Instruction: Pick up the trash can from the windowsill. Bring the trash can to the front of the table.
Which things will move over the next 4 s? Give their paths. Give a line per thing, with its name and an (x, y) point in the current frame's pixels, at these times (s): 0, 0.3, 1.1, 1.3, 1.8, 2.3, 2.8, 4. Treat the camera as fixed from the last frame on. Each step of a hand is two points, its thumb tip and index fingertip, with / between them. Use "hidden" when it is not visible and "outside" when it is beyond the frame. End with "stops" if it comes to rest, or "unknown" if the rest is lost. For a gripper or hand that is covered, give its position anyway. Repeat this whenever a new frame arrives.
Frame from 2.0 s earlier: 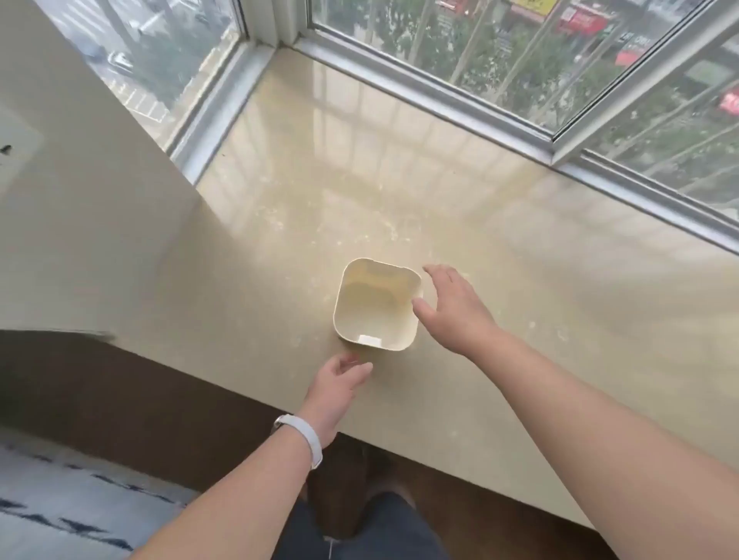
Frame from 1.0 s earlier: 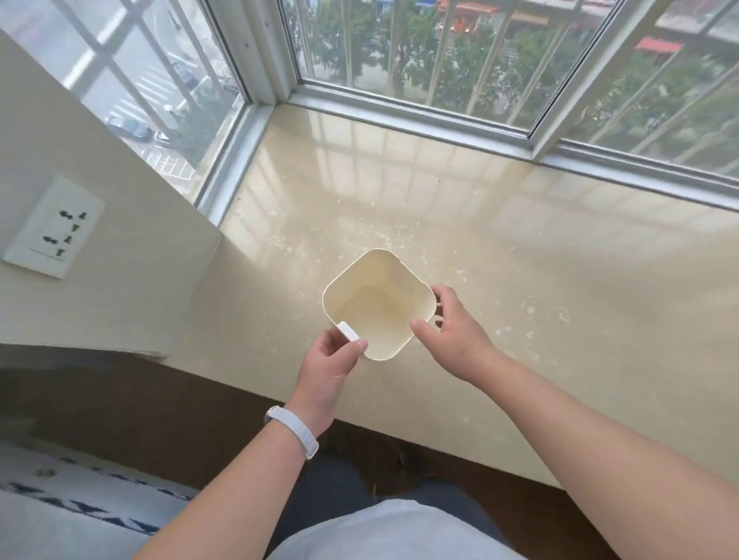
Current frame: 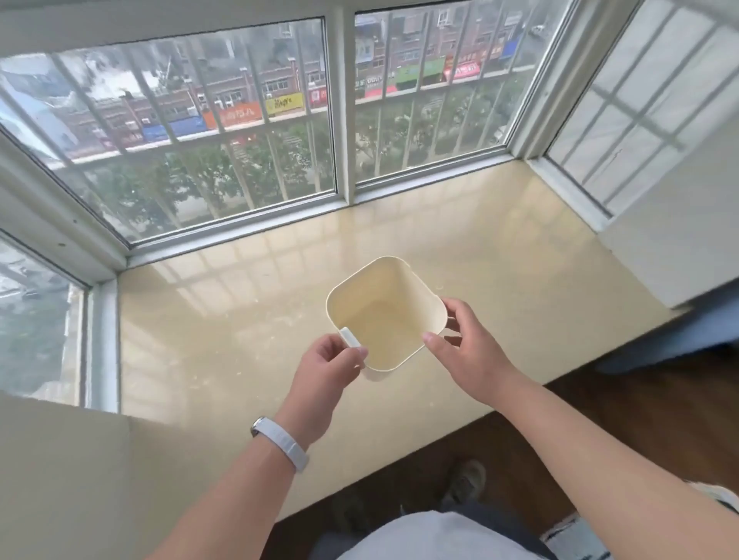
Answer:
cream square trash can: (386, 315) (530, 301) outside outside outside outside outside outside
left hand: (365, 355)/(357, 351) (505, 335)/(481, 328) outside outside outside outside outside outside
right hand: (425, 334)/(430, 303) (566, 325)/(570, 296) outside outside outside outside outside outside

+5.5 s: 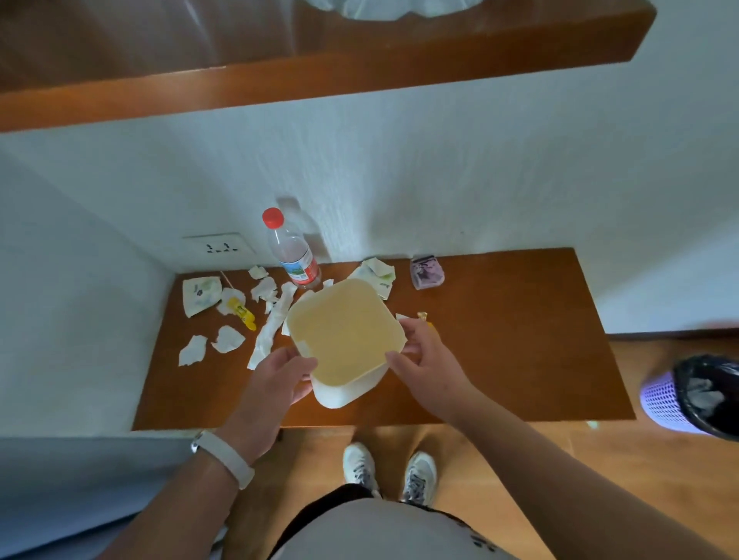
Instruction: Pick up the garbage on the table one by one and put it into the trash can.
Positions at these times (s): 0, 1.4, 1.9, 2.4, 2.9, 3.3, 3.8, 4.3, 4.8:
cream square trash can: (345, 338) (328, 290) (358, 273) (353, 278) (340, 293) (334, 295) (341, 292) (329, 295) (313, 301)
amber candy wrapper: (425, 320) (434, 292) (407, 278) (348, 328) stops
small pink and black packet: (426, 271) (426, 271) (426, 271) (426, 271) (421, 270) (428, 276) (379, 230) (329, 269) (281, 287)
left hand: (313, 360)/(324, 356) (292, 302)/(307, 309) (334, 285)/(337, 296) (333, 300)/(334, 310) (320, 314)/(320, 323) (310, 317)/(315, 323) (317, 310)/(318, 323) (311, 307)/(313, 329) (294, 320)/(297, 327)
right hand: (386, 350)/(389, 324) (422, 303)/(424, 298) (408, 282)/(404, 278) (423, 262)/(418, 252) (431, 287)/(425, 274) (440, 290)/(439, 291) (403, 259)/(402, 260) (367, 297)/(369, 296) (395, 312)/(392, 300)

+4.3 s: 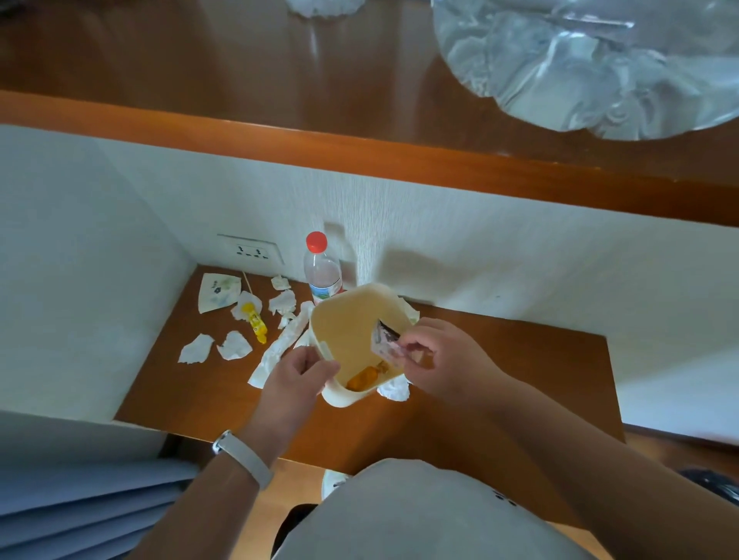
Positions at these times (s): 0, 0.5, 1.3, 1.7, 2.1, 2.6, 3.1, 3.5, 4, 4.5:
cream square trash can: (360, 342) (340, 342) (320, 365) (341, 350) (372, 343) (360, 343) (319, 354) (312, 364) (318, 367) (341, 356)
small pink and black packet: (388, 342) (321, 364) stops
crumpled white tissue piece: (395, 389) (395, 389) (402, 385) (419, 354) (410, 310) (364, 347) (310, 390) stops
flattened paper cup with green print: (409, 312) (409, 312) (409, 312) (409, 312) (404, 313) (398, 315) (392, 316) (388, 316) (402, 322) (397, 287)
left hand: (341, 355)/(332, 371) (318, 359)/(317, 366) (295, 389)/(297, 395) (315, 365)/(315, 369) (343, 353)/(339, 357) (332, 354)/(331, 357) (293, 374)/(295, 378) (289, 390)/(292, 395) (290, 389)/(296, 392) (307, 373)/(310, 373)
right hand: (400, 355)/(400, 353) (416, 367)/(415, 352) (417, 373)/(416, 373) (435, 349)/(433, 346) (434, 308)/(432, 307) (396, 332)/(392, 312) (400, 330)/(400, 313) (393, 343)/(403, 318) (413, 330)/(420, 330) (416, 297)/(417, 311)

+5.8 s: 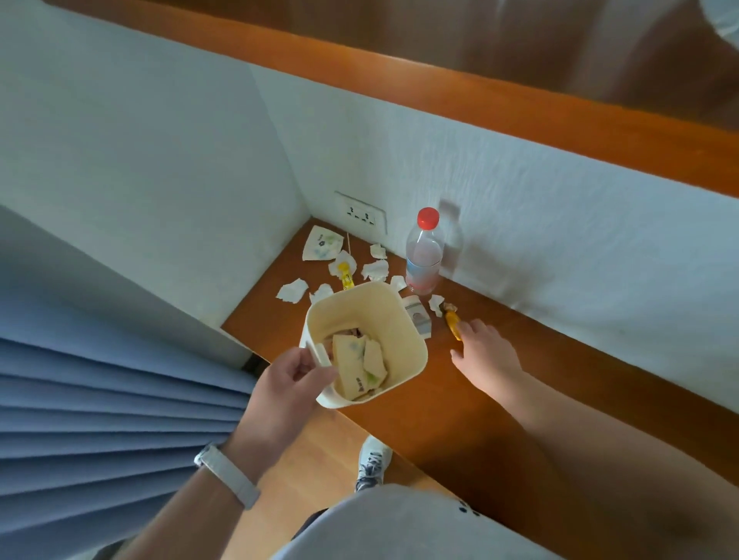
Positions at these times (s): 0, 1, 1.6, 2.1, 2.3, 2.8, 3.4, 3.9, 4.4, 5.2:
cream square trash can: (365, 343) (403, 331) (404, 337) (362, 318) (349, 322) (321, 319) (334, 295) (310, 283) (299, 292) (299, 287)
amber candy wrapper: (454, 322) (494, 301) (415, 315) (279, 285) stops
small white paper scrap: (436, 304) (436, 304) (436, 304) (436, 304) (436, 304) (433, 309) (399, 273) (351, 295) (311, 311) (311, 311)
flattened paper cup with gray stripe: (418, 316) (418, 316) (418, 316) (418, 316) (418, 316) (418, 316) (418, 316) (406, 317) (394, 318) (392, 322)
left hand: (340, 366)/(335, 370) (370, 340)/(370, 344) (373, 342)/(370, 349) (335, 331)/(334, 341) (325, 335)/(326, 347) (295, 343)/(302, 346) (308, 312)/(309, 317) (283, 295)/(296, 303) (273, 308)/(280, 316) (270, 304)/(283, 310)
right hand: (451, 347)/(459, 327) (500, 322)/(505, 308) (430, 311)/(435, 308) (447, 310)/(449, 300) (443, 318)/(444, 302) (432, 312)/(430, 299) (397, 283)/(397, 270) (345, 302)/(349, 281) (400, 323)/(413, 308) (398, 320)/(406, 312)

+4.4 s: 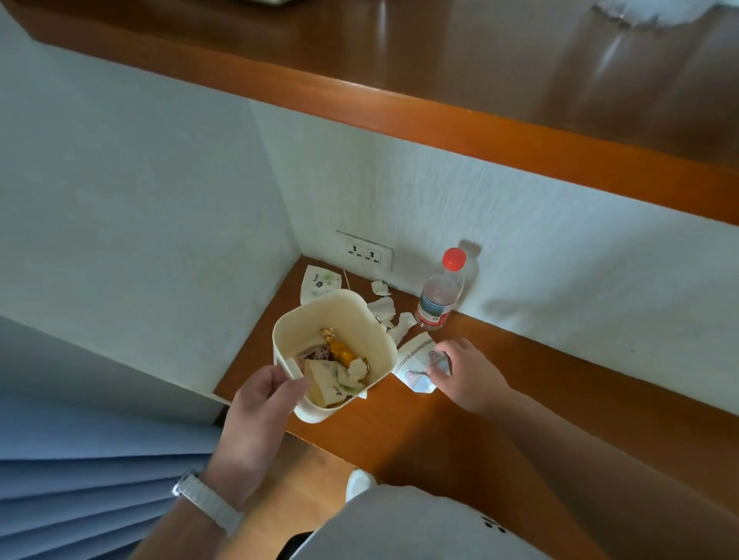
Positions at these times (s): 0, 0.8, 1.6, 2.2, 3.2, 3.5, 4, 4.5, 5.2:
cream square trash can: (334, 352) (335, 347) (357, 372) (333, 370) (292, 374) (303, 362) (331, 351) (323, 343) (296, 346)
flattened paper cup with gray stripe: (420, 363) (421, 366) (343, 330) (210, 366) stops
long white tissue strip: (402, 328) (402, 328) hidden hidden (370, 371) (377, 367) (391, 315) (316, 360) (252, 366)
left hand: (311, 376)/(313, 382) (310, 374)/(316, 375) (327, 376)/(330, 382) (303, 380)/(310, 389) (266, 403)/(272, 410) (277, 384)/(280, 396) (302, 362)/(306, 372) (295, 354)/(301, 364) (270, 359)/(274, 372)
right hand: (427, 367)/(434, 347) (421, 363)/(426, 352) (382, 325)/(377, 325) (343, 319)/(343, 307) (393, 364)/(392, 359) (403, 353)/(391, 349) (434, 297)/(422, 289) (369, 336)/(369, 334) (360, 328)/(361, 313)

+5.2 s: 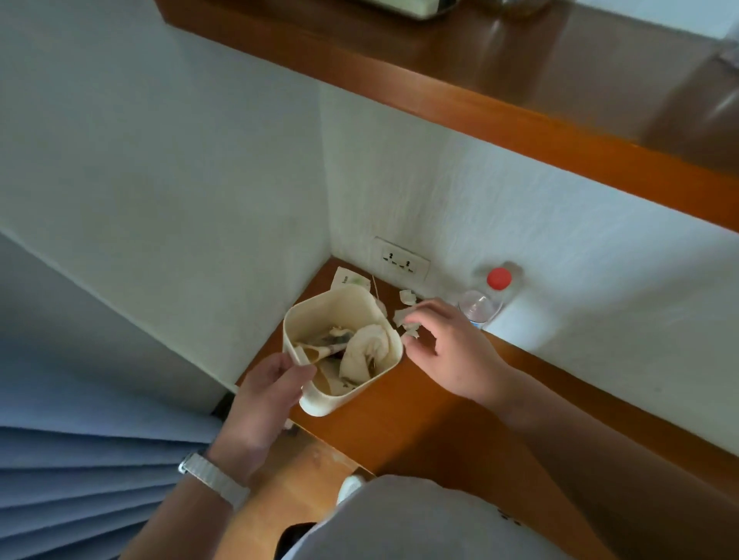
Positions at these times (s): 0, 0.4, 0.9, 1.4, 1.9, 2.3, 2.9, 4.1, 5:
cream square trash can: (342, 348) (300, 362) (297, 376) (307, 372) (335, 359) (347, 373) (309, 358) (337, 346) (369, 392)
bright yellow candy wrapper: (381, 326) (381, 326) (374, 321) (393, 340) (384, 296) (339, 333) (324, 350) stops
torn white tissue scrap: (407, 317) (407, 317) (407, 317) (407, 317) (407, 317) (407, 317) (407, 317) (412, 314) (414, 384)
left hand: (319, 359)/(315, 371) (276, 396)/(270, 410) (274, 411)/(273, 421) (280, 405)/(283, 406) (305, 382)/(306, 390) (316, 387)/(318, 393) (278, 383)/(279, 398) (310, 364)/(307, 378) (352, 417)/(343, 428)
right hand: (405, 337)/(405, 322) (398, 357)/(397, 331) (379, 338)/(378, 324) (409, 350)/(397, 339) (406, 306)/(395, 297) (346, 327)/(336, 328) (396, 329)/(400, 304) (413, 319)/(413, 315) (417, 398)/(401, 379)

